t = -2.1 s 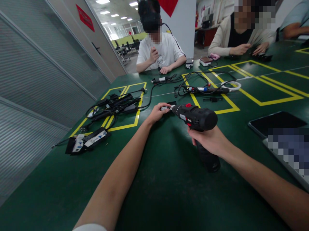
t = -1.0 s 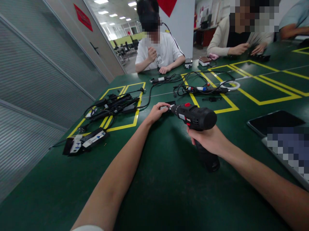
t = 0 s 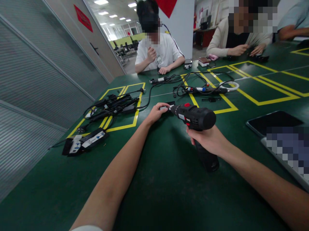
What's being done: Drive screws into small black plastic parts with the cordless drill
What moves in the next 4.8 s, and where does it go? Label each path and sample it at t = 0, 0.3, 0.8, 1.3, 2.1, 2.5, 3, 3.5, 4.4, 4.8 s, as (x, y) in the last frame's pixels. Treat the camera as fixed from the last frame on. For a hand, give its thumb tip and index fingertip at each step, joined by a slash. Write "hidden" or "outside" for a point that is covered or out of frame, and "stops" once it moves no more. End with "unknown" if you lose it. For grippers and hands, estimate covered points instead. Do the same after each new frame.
black and red cordless drill: (197, 122) (197, 122) (198, 122) (197, 122) (198, 121) (206, 119) (201, 125) stops
right hand: (188, 133)/(188, 133) (188, 134)/(189, 133) (188, 134)/(189, 133) (188, 134)/(188, 133) (188, 132)/(187, 132) (195, 131)/(192, 130) (191, 135)/(189, 135) stops

